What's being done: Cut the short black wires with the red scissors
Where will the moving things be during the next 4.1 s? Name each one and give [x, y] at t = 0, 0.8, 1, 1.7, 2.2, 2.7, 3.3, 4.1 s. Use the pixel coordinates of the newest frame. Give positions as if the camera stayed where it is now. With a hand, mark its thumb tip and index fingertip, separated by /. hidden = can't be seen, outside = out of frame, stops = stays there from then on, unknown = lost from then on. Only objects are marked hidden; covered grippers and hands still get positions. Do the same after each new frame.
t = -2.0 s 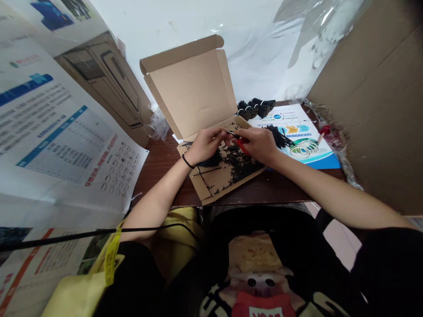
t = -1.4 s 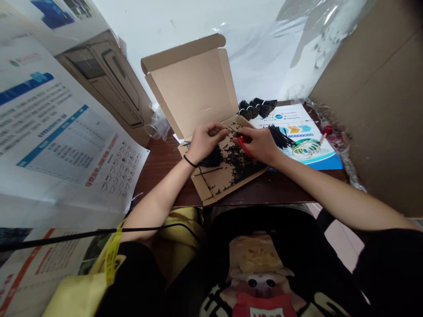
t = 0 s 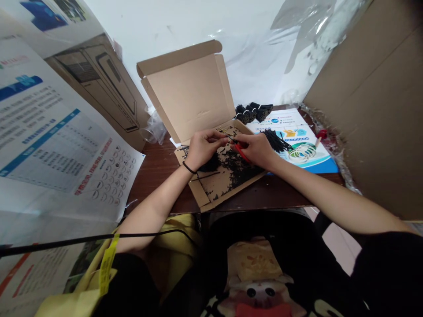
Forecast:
red-handled scissors: [238, 148] [237, 146] [238, 146] [238, 147] [239, 145] [238, 147] [240, 146] [245, 142]
right hand: [233, 147]/[231, 146] [231, 146]/[231, 142] [232, 147]/[230, 142] [233, 146]/[232, 144] [232, 142]/[232, 138] [231, 146]/[231, 143] [234, 144]/[232, 142] [229, 147]/[226, 138]

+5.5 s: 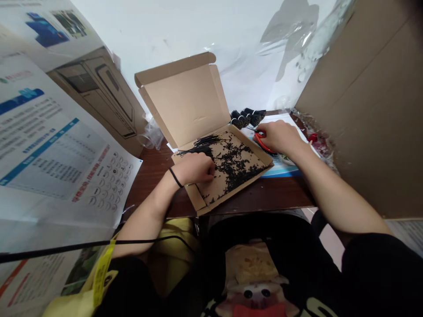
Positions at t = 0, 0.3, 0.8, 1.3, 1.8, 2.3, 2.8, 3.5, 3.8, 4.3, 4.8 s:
red-handled scissors: [259, 138] [257, 139] [240, 148] [238, 149] [237, 149] [236, 151] [235, 150] [238, 148] stops
short black wire: hidden [214, 168] [217, 138] [217, 139] [222, 140] stops
left hand: [212, 176]/[209, 177] [215, 170]/[212, 171] [223, 138]/[217, 143] [223, 138]/[219, 144] [228, 141]/[222, 142] [228, 141]/[223, 141] [226, 142]/[222, 140] [227, 139]/[225, 141] [226, 139]/[226, 141] stops
right hand: [256, 136]/[257, 133] [253, 138]/[254, 137] [231, 149]/[230, 142] [228, 150]/[229, 146] [227, 150]/[229, 147] [227, 152]/[228, 146] [226, 152]/[227, 147] [228, 147]/[230, 144] [227, 150]/[230, 145] [230, 148]/[232, 142] [230, 146]/[234, 144]

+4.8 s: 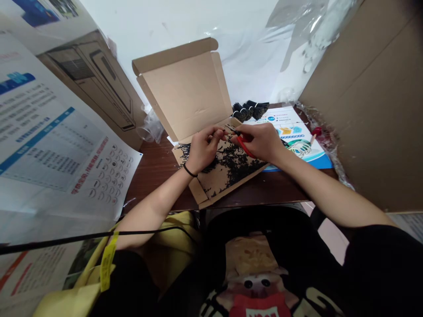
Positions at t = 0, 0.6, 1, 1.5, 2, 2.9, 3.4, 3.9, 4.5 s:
red-handled scissors: [240, 140] [239, 143] [240, 143] [239, 141] [239, 143] [240, 138] [237, 141] [268, 121] [266, 124]
left hand: [225, 129]/[227, 134] [226, 130]/[228, 139] [227, 132]/[230, 141] [224, 129]/[227, 136] [226, 132]/[228, 140] [220, 128]/[218, 131] [229, 137]/[223, 137] [221, 127]/[219, 139] unknown
right hand: [232, 139]/[235, 137] [231, 142]/[233, 137] [234, 139]/[234, 134] [232, 141]/[231, 135] [234, 141]/[233, 136] [241, 136]/[238, 128] [226, 146]/[224, 136] [270, 120]/[264, 117] [263, 122]/[264, 121]

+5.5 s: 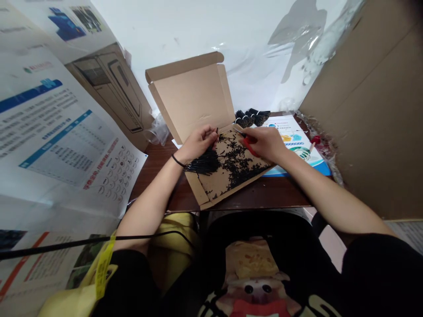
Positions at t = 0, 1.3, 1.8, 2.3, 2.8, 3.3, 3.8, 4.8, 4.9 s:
red-handled scissors: [245, 140] [236, 149] [237, 149] [238, 149] [240, 143] [236, 148] stops
short black wire: [215, 131] [226, 138] [226, 139] [226, 139] [226, 138] [222, 137] [223, 136] stops
left hand: [221, 134]/[218, 139] [228, 137]/[228, 141] [229, 138]/[229, 142] [228, 139]/[229, 144] [228, 137]/[229, 143] [224, 133]/[225, 140] [224, 131]/[225, 139] [227, 135]/[227, 145] [228, 136]/[227, 145]
right hand: [241, 139]/[240, 135] [230, 148]/[230, 143] [229, 148]/[231, 144] [229, 147]/[230, 142] [232, 141]/[236, 141] [230, 147]/[231, 147] [233, 148]/[232, 146] [231, 148]/[231, 142] [231, 147]/[231, 141]

